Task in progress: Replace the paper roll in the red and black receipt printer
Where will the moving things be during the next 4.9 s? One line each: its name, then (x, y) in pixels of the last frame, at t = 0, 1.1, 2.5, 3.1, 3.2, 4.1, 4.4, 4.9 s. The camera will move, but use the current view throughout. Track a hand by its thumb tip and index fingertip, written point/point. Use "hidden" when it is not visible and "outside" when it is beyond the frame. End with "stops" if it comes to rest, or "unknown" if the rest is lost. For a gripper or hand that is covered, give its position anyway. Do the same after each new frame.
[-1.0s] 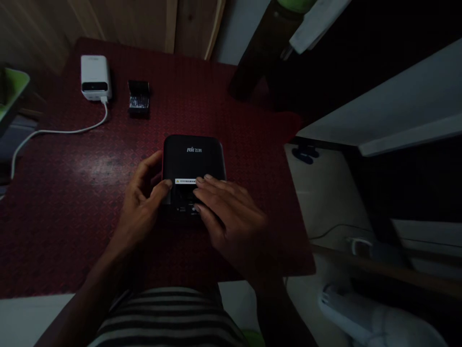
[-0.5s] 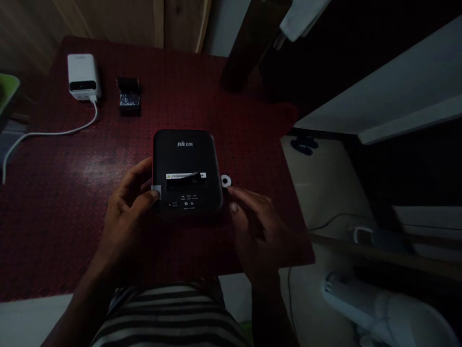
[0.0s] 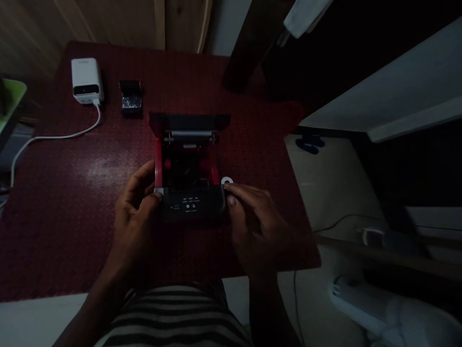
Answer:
black paper roll with white end: (189, 173) (183, 163) (227, 147) stops
black paper roll with white end: (226, 182) hidden (226, 187) (215, 172) (192, 168) (185, 168) (182, 168) (182, 171)
left hand: (161, 189)/(155, 163) (161, 191)/(156, 165) (161, 190)/(156, 165) (160, 189)/(156, 165) (160, 191)/(156, 166) (160, 187)/(157, 164) (157, 188)/(155, 166) (140, 94)/(160, 107)
right hand: (232, 197)/(222, 187) (185, 171)/(174, 162) (233, 193)/(229, 175) (223, 181)/(206, 166) (201, 173)/(184, 167) (192, 165)/(173, 169) (181, 180)/(173, 184) (189, 181)/(188, 193)

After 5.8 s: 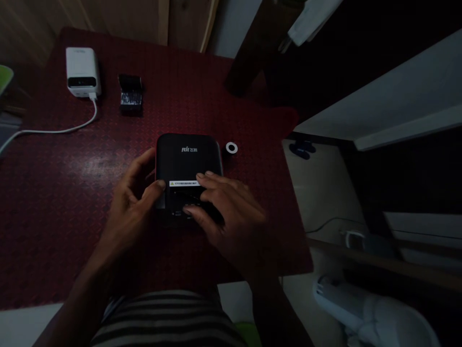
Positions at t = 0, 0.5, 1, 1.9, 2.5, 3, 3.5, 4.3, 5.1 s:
black receipt printer lid: (188, 159) (196, 122) stops
black paper roll with white end: (230, 151) (230, 151) (230, 151) (230, 151) (230, 151) (230, 151) (230, 151) (202, 177) (186, 174)
black paper roll with white end: hidden hidden hidden (186, 171) (228, 184) (232, 196) (232, 195) (232, 195) hidden
left hand: (169, 176)/(162, 150) (164, 194)/(159, 167) (165, 193)/(162, 167) (162, 195)/(156, 168) stops
right hand: (185, 201)/(191, 201) (199, 218)/(224, 186) (197, 220)/(227, 187) (186, 171)/(174, 171) (221, 188)/(220, 173) (228, 201)/(224, 186) (259, 179)/(250, 171) (213, 186)/(193, 171) (196, 173)/(167, 176)

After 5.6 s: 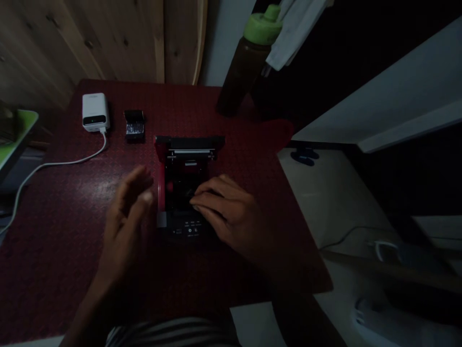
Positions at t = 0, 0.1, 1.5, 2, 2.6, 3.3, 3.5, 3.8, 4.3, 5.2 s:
black paper roll with white end: (186, 189) (186, 189) (186, 189) (186, 189) (186, 189) (187, 187) (187, 189) (245, 161) (223, 167) (223, 167)
left hand: (151, 187)/(145, 167) (148, 171)/(137, 146) (162, 211)/(158, 184) stops
right hand: (193, 199)/(187, 209) (196, 202)/(187, 209) (228, 230)/(220, 213) (233, 220)/(224, 208) (207, 197)/(191, 194) (186, 183)/(173, 183) (193, 193)/(180, 188) (237, 169)/(242, 157) (218, 172)/(219, 163) (236, 215)/(233, 204)

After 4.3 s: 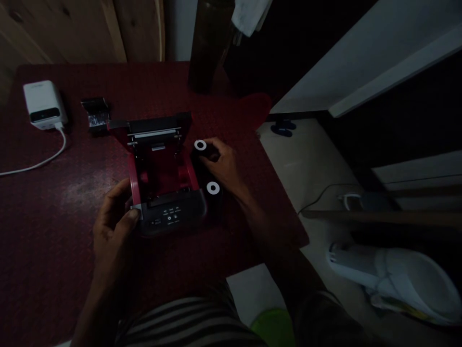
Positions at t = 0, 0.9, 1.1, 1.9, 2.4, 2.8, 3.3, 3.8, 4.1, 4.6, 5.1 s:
black receipt printer lid: (152, 130) (152, 130) (152, 130) (152, 130) (152, 130) (152, 130) (160, 161) (160, 167) (158, 168) (152, 129) (152, 129)
black paper roll with white end: (212, 192) (219, 191) (243, 191) (168, 180) (163, 181) stops
left hand: (137, 205)/(130, 182) (138, 205)/(130, 182) (140, 204)/(131, 181) (140, 204)/(133, 182) (140, 204)/(133, 181) (109, 163)/(103, 144) (136, 170)/(127, 166) (145, 185)/(136, 165) (132, 188)/(133, 170) (138, 204)/(130, 176) (139, 204)/(132, 176)
right hand: (196, 156)/(195, 147) (217, 195)/(212, 186) (231, 199)/(220, 185) (164, 172)/(161, 184) (166, 187)/(160, 204) (176, 194)/(163, 205) (176, 210)/(169, 215) (161, 215)/(166, 207) (173, 217)/(170, 193) (196, 223)/(205, 197) (197, 221)/(207, 194)

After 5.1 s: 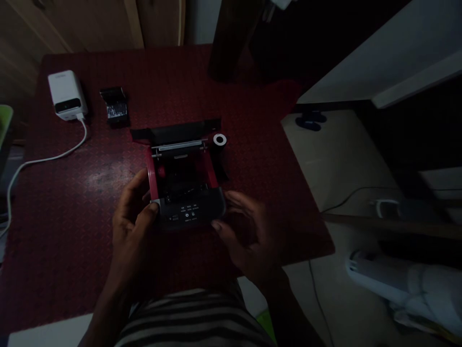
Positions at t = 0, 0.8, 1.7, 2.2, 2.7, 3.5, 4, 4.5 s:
black paper roll with white end: (218, 145) (218, 145) (218, 145) (218, 145) (254, 138) (180, 174) (173, 178) (178, 182)
black paper roll with white end: (180, 177) (178, 174) (229, 201) stops
left hand: (156, 198)/(150, 170) (157, 199)/(149, 171) (157, 197)/(150, 171) (154, 199)/(149, 171) (154, 199)/(147, 172) (154, 203)/(149, 173) (154, 202)/(149, 174) (115, 134)/(108, 104)
right hand: (215, 220)/(227, 193) (185, 173)/(169, 175) (232, 214)/(227, 188) (230, 158)/(227, 137) (245, 151)/(241, 134) (182, 169)/(176, 175) (186, 190)/(174, 209) (190, 180)/(182, 195)

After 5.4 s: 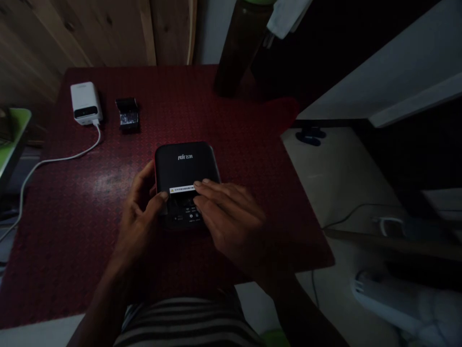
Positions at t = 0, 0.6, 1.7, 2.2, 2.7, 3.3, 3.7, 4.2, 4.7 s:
black receipt printer lid: (186, 167) (183, 131) stops
black paper roll with white end: (185, 184) (185, 184) (185, 184) (185, 184) (183, 178) (245, 149) (222, 159) stops
black paper roll with white end: (232, 206) (232, 206) (232, 206) (232, 206) (232, 206) (232, 206) (232, 206) (233, 206) (208, 184)
left hand: (169, 188)/(158, 160) (162, 202)/(157, 175) (162, 199)/(155, 173) (158, 201)/(154, 174) (163, 202)/(155, 174) stops
right hand: (203, 202)/(185, 205) (223, 213)/(232, 186) (211, 216)/(223, 189) (213, 184)/(198, 184) (185, 174)/(175, 181) (238, 158)/(242, 143) (215, 164)/(215, 156) (234, 212)/(228, 195) (216, 188)/(196, 179)

